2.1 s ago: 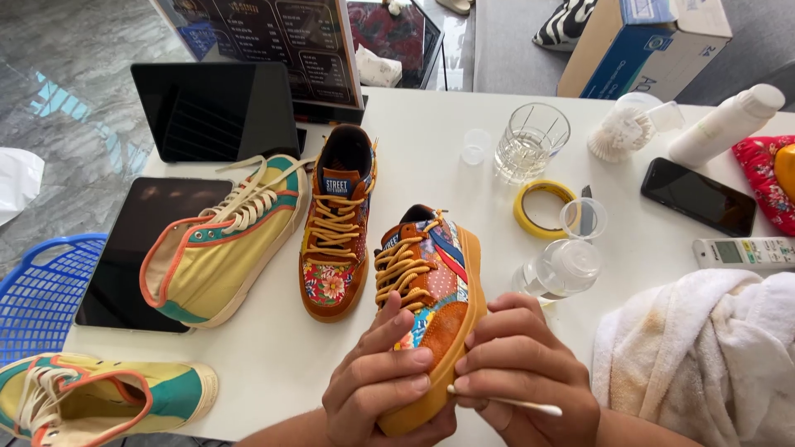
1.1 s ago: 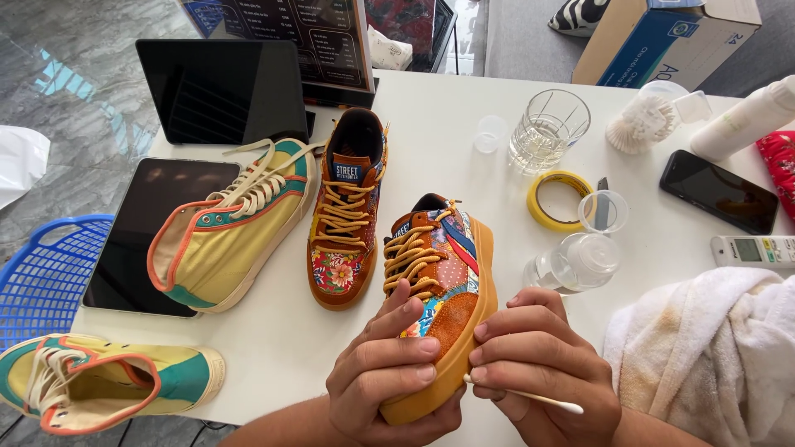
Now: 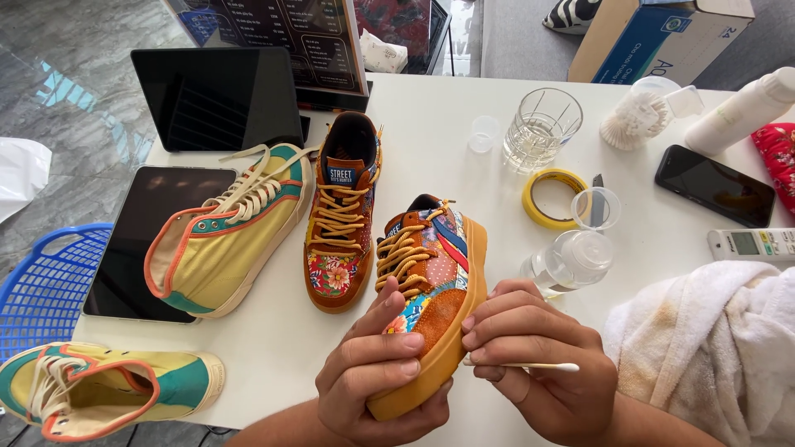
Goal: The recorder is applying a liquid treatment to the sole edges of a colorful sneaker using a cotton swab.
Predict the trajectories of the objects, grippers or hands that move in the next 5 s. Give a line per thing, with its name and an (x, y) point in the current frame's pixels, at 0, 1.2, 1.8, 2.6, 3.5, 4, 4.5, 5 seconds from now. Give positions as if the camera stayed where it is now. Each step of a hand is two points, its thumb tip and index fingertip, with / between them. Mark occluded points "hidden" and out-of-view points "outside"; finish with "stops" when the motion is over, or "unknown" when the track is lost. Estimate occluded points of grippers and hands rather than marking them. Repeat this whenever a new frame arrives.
cotton swab: (522, 365) (518, 351) (515, 373) (512, 380) (514, 364) (507, 375) (508, 381) (504, 383)
right hand: (472, 369)/(478, 353) (471, 362)/(478, 353) (469, 369)/(474, 359) (467, 376)/(473, 362) (468, 366)/(473, 359) (460, 378)/(466, 367) stops

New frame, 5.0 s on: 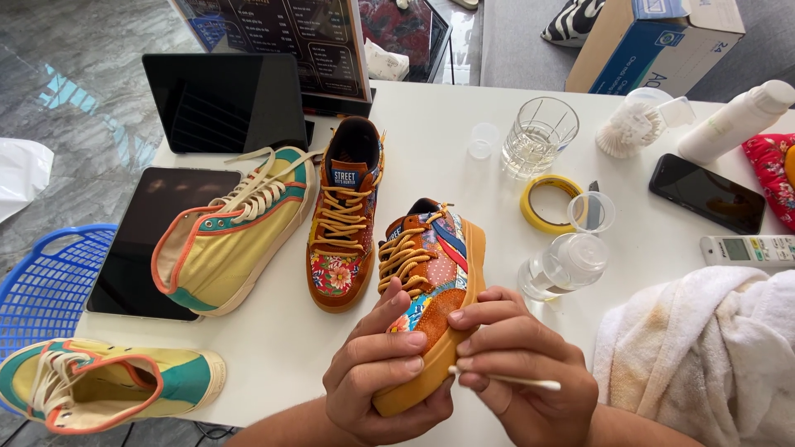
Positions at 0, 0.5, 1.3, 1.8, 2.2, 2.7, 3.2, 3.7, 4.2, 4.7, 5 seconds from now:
cotton swab: (504, 377) (527, 368) (504, 390) (489, 398) (471, 408) (485, 402) (502, 404) (486, 405) stops
left hand: (451, 375)/(413, 362) (450, 368)/(410, 360) (455, 395)/(400, 379) (458, 406)/(401, 386) (461, 408)/(398, 387) (459, 413)/(401, 391) (457, 408)/(399, 390) (454, 397)/(389, 394) (456, 416)/(387, 397) stops
right hand: (462, 373)/(466, 363) (475, 374)/(479, 365) (456, 383)/(465, 367) (453, 389)/(460, 373) (448, 394)/(455, 378) (454, 390)/(462, 379) (470, 383)/(480, 374) (450, 400)/(463, 386) (449, 399)/(461, 390) stops

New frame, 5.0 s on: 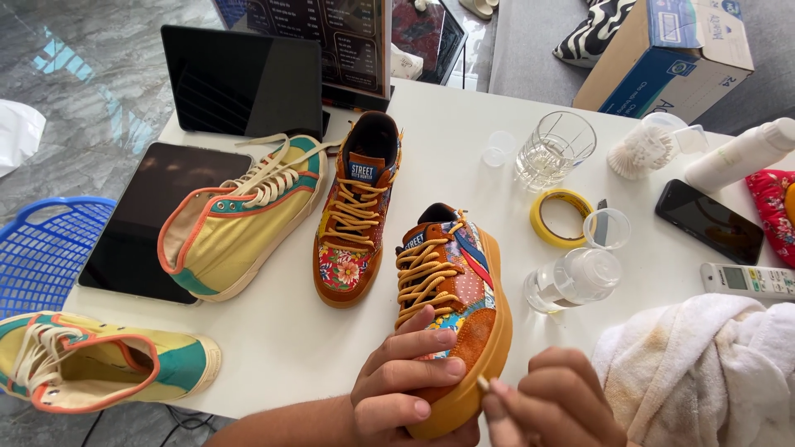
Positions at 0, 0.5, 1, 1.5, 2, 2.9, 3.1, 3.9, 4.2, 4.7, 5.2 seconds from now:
orange patchwork sneaker: (452, 312) (451, 314) (451, 314) (453, 314) (451, 314) (446, 315) (450, 313) (466, 315) (464, 315) (462, 307) (465, 300)
cotton swab: (509, 413) (487, 430) (492, 425) (481, 430) (485, 428) (545, 361) (537, 376) (535, 416) (531, 428) (541, 379) (540, 389)
left hand: (482, 424)/(422, 404) (479, 413)/(412, 395) (476, 409)/(412, 397) (476, 413)/(413, 397) (476, 415)/(412, 399) (468, 387)/(405, 390) (469, 394)/(407, 391) (484, 406)/(431, 420) (488, 411)/(429, 422) (494, 405)/(437, 420) (487, 391)/(483, 397)
right hand: (476, 403)/(492, 398) (472, 400)/(491, 400) (476, 394)/(494, 391) (473, 404)/(488, 395) (474, 397)/(489, 399) (527, 368)/(532, 368) (513, 383)/(522, 378) (514, 397)/(522, 396) (516, 417)/(518, 401) (532, 380)/(532, 369) (529, 381)/(536, 374)

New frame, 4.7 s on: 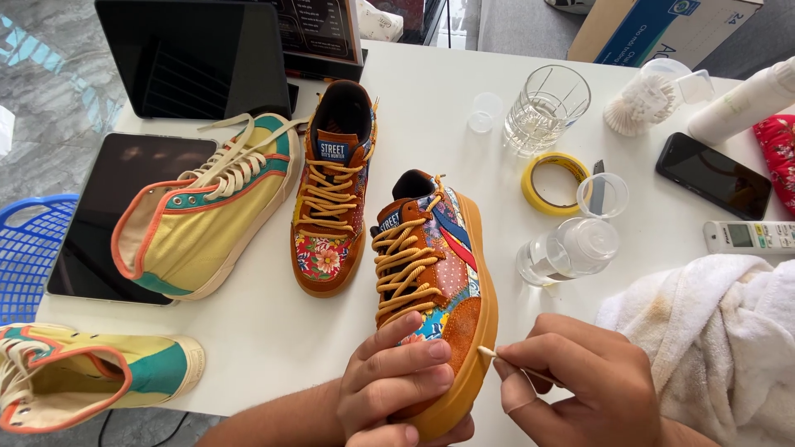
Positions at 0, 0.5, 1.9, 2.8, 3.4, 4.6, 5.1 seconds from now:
orange patchwork sneaker: (435, 297) (440, 287) (437, 289) (428, 295) (431, 302) (485, 278) (489, 314)
cotton swab: (520, 368) (519, 378) (515, 374) (499, 405) (497, 424) (601, 380) (607, 364)
left hand: (472, 397)/(407, 422) (465, 382)/(460, 389) (460, 387)/(457, 395) (459, 408)/(406, 413) (485, 399)/(417, 402) (516, 325)/(526, 279) (555, 393)/(564, 270)
right hand: (511, 368)/(510, 358) (509, 370)/(515, 363) (492, 377)/(494, 363) (485, 385)/(489, 376) (482, 396)/(486, 394) (596, 358)/(587, 350) (588, 355)/(591, 342)

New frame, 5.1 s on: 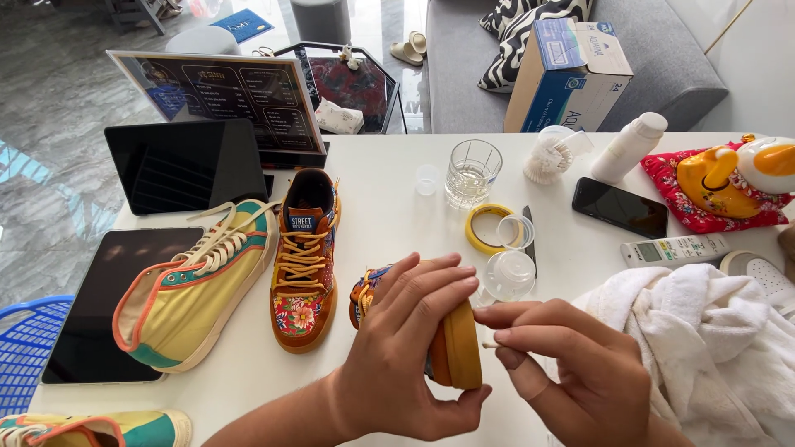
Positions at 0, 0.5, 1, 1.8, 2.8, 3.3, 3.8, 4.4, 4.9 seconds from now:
cotton swab: (522, 353) (522, 402) (523, 418) (518, 426) (521, 423) (522, 421) (526, 407) (510, 416) (516, 398)
left hand: (484, 383)/(464, 277) (490, 402)/(500, 310) (490, 399)/(503, 313) (487, 402)/(503, 316) (484, 408)/(504, 323) (484, 412)/(504, 325) (480, 413)/(504, 317) (475, 408)/(494, 308) (474, 403)/(479, 300)
right hand: (509, 348)/(505, 335) (515, 372)/(514, 370) (514, 381)/(514, 381) (511, 399)/(509, 388) (518, 411)/(515, 390) (520, 402)/(514, 397) (507, 402)/(510, 390) (505, 384)/(506, 383) (500, 390)/(500, 368)

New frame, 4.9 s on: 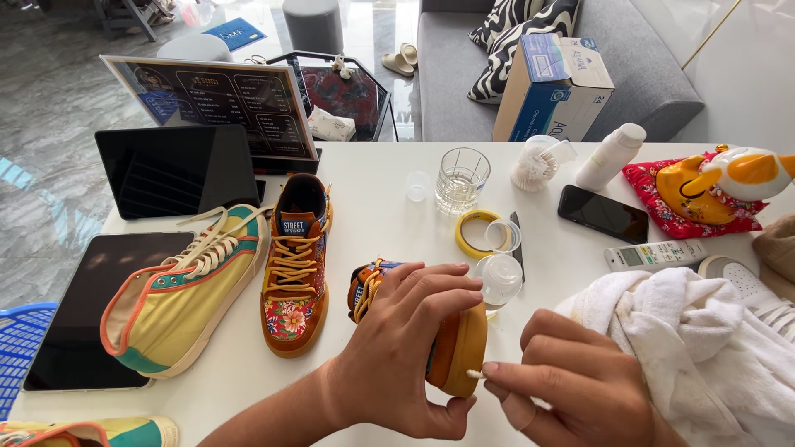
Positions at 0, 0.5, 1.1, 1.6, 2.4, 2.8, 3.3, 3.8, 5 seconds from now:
cotton swab: (509, 390) (541, 352) (525, 323) (530, 362) (538, 361) (536, 355) (519, 358) (523, 372) (525, 381)
left hand: (469, 397)/(474, 295) (461, 404)/(469, 291) (486, 414)/(475, 289) (479, 421)/(473, 286) (479, 408)/(464, 290) (475, 402)/(460, 279) (471, 396)/(454, 278) (471, 394)/(449, 273) (478, 402)/(457, 276)
right hand: (494, 383)/(494, 361) (527, 384)/(517, 343) (516, 328)/(514, 321) (512, 360)/(513, 349) (507, 364)/(499, 342) (503, 363)/(504, 348) (489, 366)/(487, 353) (485, 376)/(484, 360) (491, 366)/(494, 351)

